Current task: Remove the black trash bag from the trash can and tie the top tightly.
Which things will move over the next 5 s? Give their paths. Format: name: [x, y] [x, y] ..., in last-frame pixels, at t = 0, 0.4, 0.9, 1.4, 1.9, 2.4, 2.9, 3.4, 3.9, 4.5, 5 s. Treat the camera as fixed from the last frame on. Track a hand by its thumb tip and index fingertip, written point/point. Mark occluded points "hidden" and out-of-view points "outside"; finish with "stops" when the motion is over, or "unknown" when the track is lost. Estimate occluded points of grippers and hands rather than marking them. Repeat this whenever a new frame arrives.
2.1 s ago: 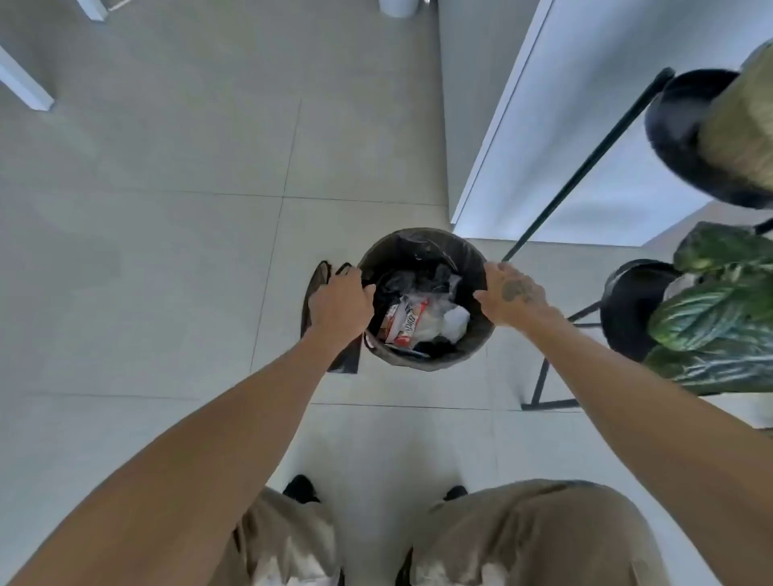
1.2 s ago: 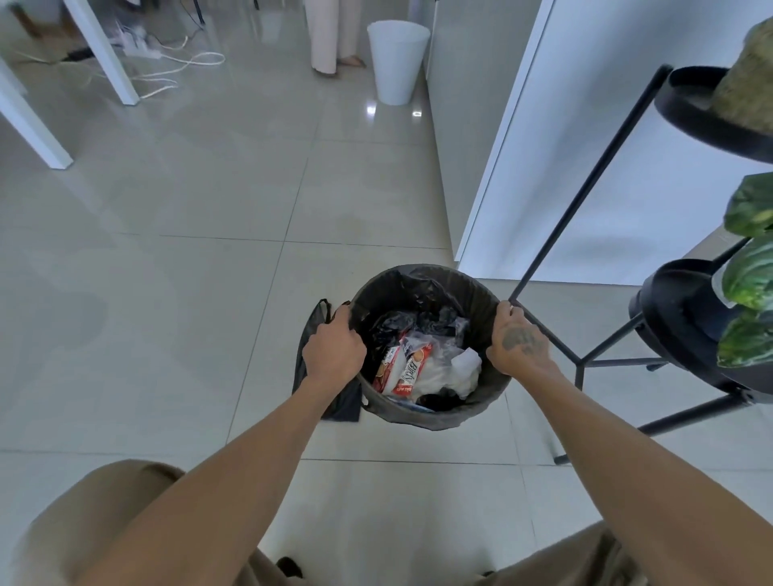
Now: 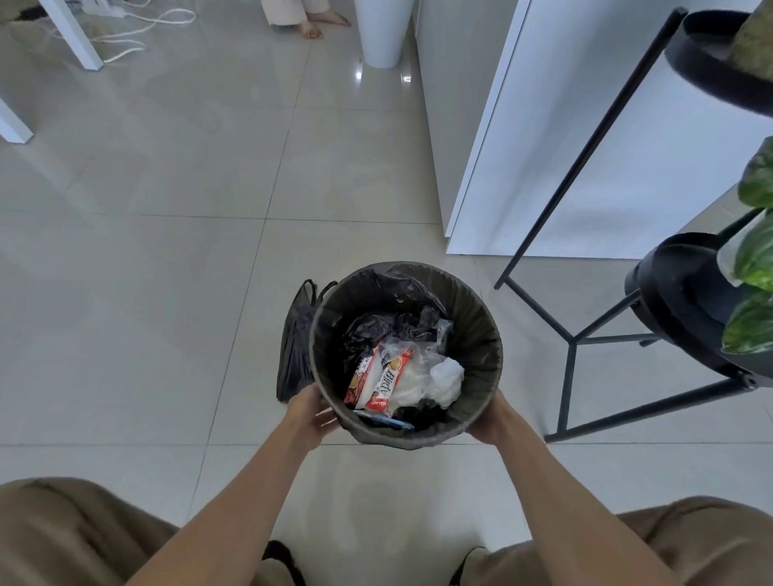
filled black trash bag: [406, 355] [407, 352] [400, 362] [397, 380] [394, 391] [397, 397] [404, 402] [406, 399] [403, 408] [399, 408] [414, 414]
left hand: [339, 389]/[345, 392] [306, 331]/[318, 352] [314, 377]/[310, 358] [320, 399]/[312, 390] [290, 335]/[291, 341] [335, 254]/[334, 237] [343, 250]/[348, 245] [406, 275]/[406, 168] [384, 296]/[393, 198] [419, 322]/[439, 252] [398, 355]/[437, 370]
right hand: [458, 380]/[451, 386] [500, 364]/[492, 373] [466, 360]/[467, 344] [471, 351]/[453, 303] [468, 350]/[461, 305] [506, 304]/[495, 293] [510, 277]/[504, 287] [487, 277]/[517, 194] [489, 294]/[515, 206] [484, 328]/[465, 317] [488, 298]/[495, 312]

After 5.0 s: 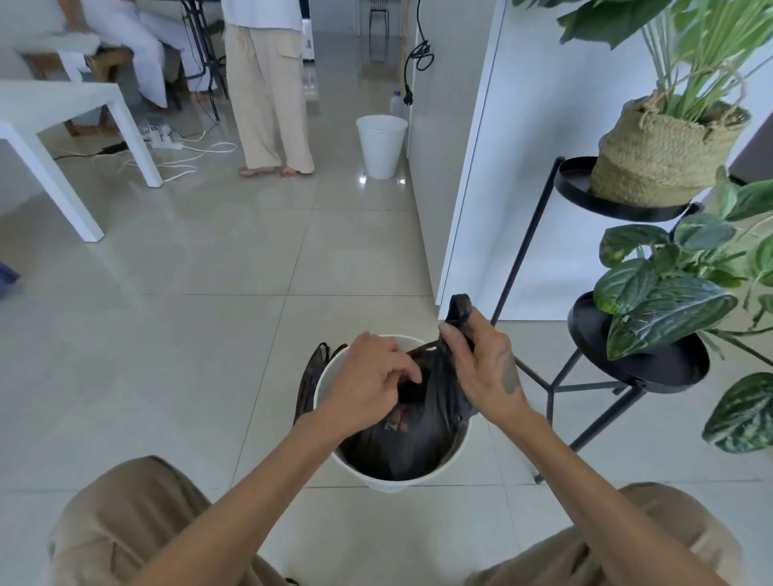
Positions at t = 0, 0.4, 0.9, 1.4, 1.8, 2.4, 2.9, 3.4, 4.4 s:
filled black trash bag: [407, 417] [418, 418] [417, 423] [402, 418] [403, 401] [409, 395] [401, 409] [504, 433] [518, 526]
left hand: [393, 366]/[419, 376] [401, 386]/[422, 348] [415, 406]/[410, 380] [384, 384]/[384, 392] [367, 295]/[368, 313] [330, 313]/[323, 327] [304, 352]/[290, 361] [481, 423]/[485, 363] [505, 480]/[506, 477]
right hand: [444, 322]/[451, 333] [435, 377]/[443, 390] [431, 394]/[436, 408] [434, 370]/[448, 387] [418, 321]/[429, 335] [494, 293]/[494, 318] [494, 343]/[494, 359] [543, 436]/[547, 369] [576, 506]/[570, 473]

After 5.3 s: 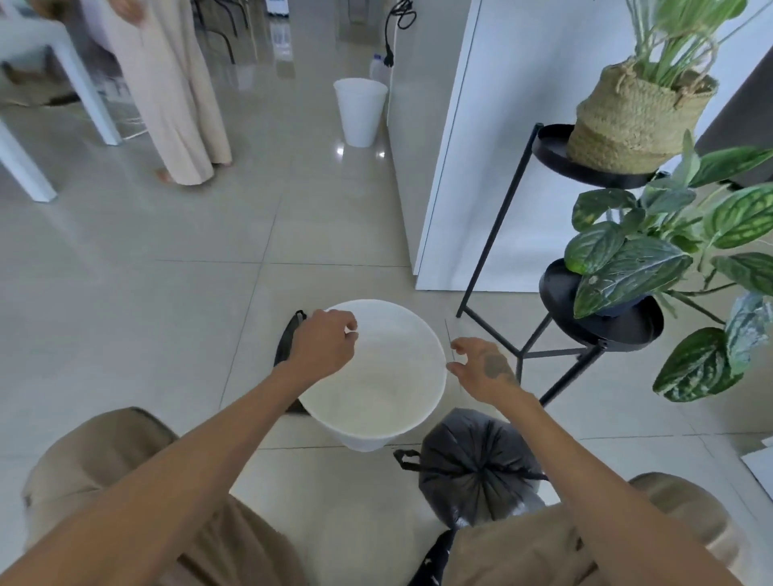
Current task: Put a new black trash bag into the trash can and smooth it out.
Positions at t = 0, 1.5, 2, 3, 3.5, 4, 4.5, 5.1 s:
empty black trash bag: [290, 356] [254, 325] [318, 289] [319, 316] [337, 314] [336, 322] [357, 334] [376, 343]
left hand: [352, 329]/[353, 325] [243, 353]/[244, 341] [299, 343]/[302, 298] [314, 308]/[314, 313] [348, 321]/[361, 316] [346, 335]/[355, 322] [316, 352]/[314, 326] [353, 399]/[373, 347]
right hand: [450, 361]/[454, 344] [419, 361]/[421, 325] [380, 269]/[368, 293] [362, 338]/[373, 325] [340, 338]/[349, 306] [358, 338]/[353, 319] [434, 283]/[433, 277] [377, 311]/[390, 287]

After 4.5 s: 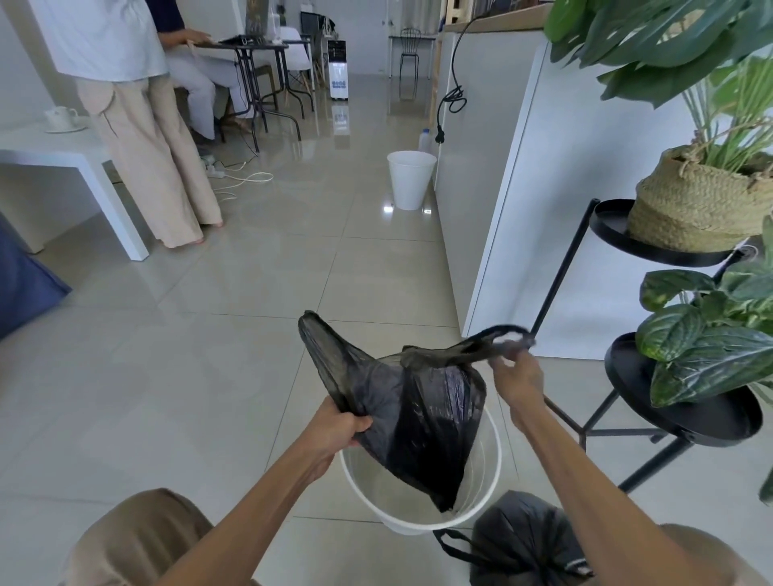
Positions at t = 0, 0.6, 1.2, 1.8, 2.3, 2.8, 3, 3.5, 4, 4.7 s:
empty black trash bag: [417, 411] [439, 424] [451, 442] [425, 421] [429, 436] [432, 438] [430, 443] [423, 432] [434, 425] [425, 430]
left hand: [372, 423]/[370, 395] [409, 478]/[431, 423] [431, 416]/[438, 421] [353, 433]/[359, 391] [374, 422]/[372, 382] [378, 395]/[380, 370] [372, 395]/[375, 382] [368, 422]/[377, 414] [346, 420]/[347, 419] [400, 397]/[400, 377]
right hand: [491, 355]/[490, 349] [434, 385]/[446, 359] [455, 420]/[458, 393] [494, 435]/[492, 396] [515, 423]/[480, 359] [526, 415]/[503, 424] [531, 408]/[501, 396] [430, 454]/[456, 409] [526, 421]/[540, 390] [451, 426]/[447, 384]

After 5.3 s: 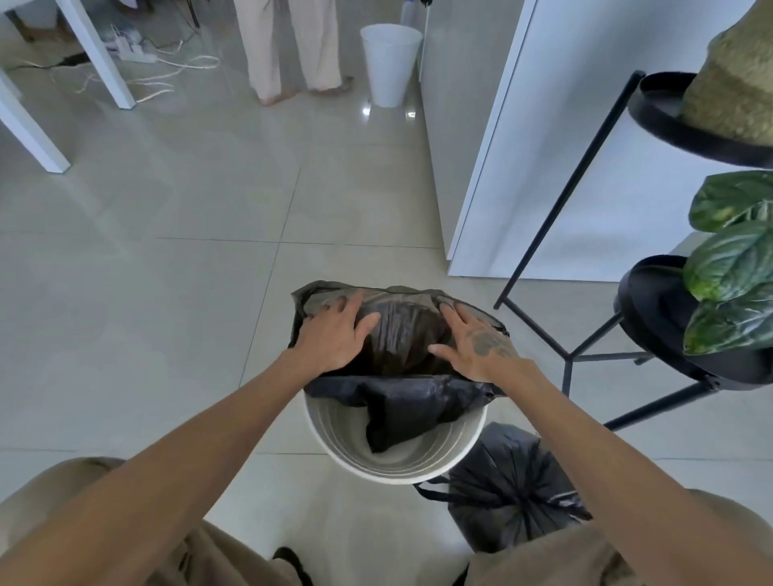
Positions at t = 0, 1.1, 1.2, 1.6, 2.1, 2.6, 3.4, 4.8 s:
white plastic trash can: [395, 399] [395, 399] [395, 399] [395, 399] [395, 399] [395, 399] [395, 399] [397, 366]
empty black trash bag: [399, 359] [395, 381] [396, 383] [393, 395] [390, 399] [393, 396] [393, 391] [397, 364]
left hand: [374, 312]/[359, 290] [307, 416]/[336, 390] [298, 424]/[331, 413] [346, 473]/[323, 453] [335, 477]/[316, 481] [351, 483]/[343, 463] [302, 362]/[303, 354] [289, 342]/[329, 351]
right hand: [430, 344]/[443, 300] [481, 433]/[460, 416] [473, 447]/[459, 433] [465, 463]/[462, 458] [466, 471]/[468, 475] [461, 485]/[452, 488] [482, 373]/[486, 360] [452, 364]/[472, 354]

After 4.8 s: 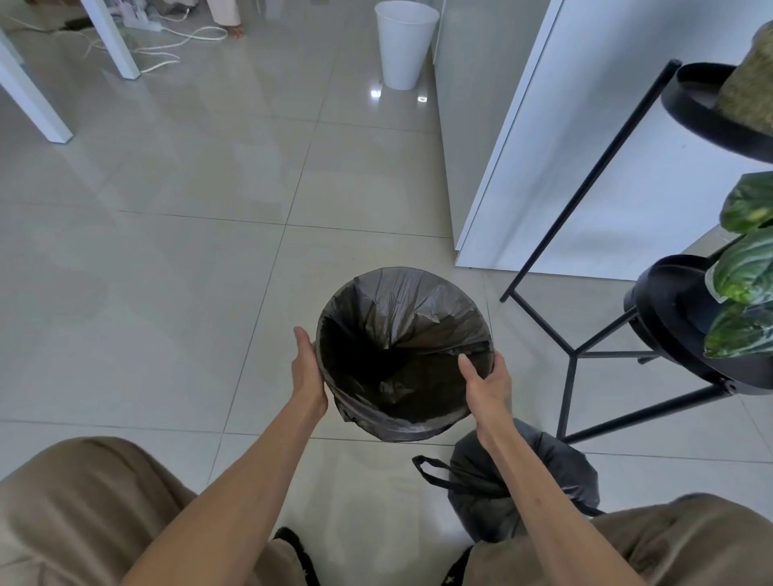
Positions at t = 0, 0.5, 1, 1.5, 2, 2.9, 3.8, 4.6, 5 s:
white plastic trash can: [405, 355] [404, 353] [404, 353] [404, 353] [404, 353] [404, 353] [406, 360] [421, 341] [463, 281]
empty black trash bag: [405, 354] [407, 355] [405, 354] [403, 353] [401, 353] [401, 353] [406, 357] [421, 335] [463, 276]
left hand: [297, 327]/[336, 338] [316, 316]/[335, 322] [336, 322]/[314, 316] [401, 344]/[401, 338] [449, 385]/[437, 386] [365, 391]/[380, 328] [350, 352]/[319, 323] [382, 361]/[359, 325] [428, 297]/[408, 269]
right hand: [461, 356]/[481, 347] [380, 356]/[374, 351] [389, 338]/[393, 323] [414, 326]/[403, 321] [394, 313]/[401, 306] [399, 408]/[411, 352] [460, 384]/[496, 356] [470, 379]/[523, 344] [510, 317]/[554, 288]

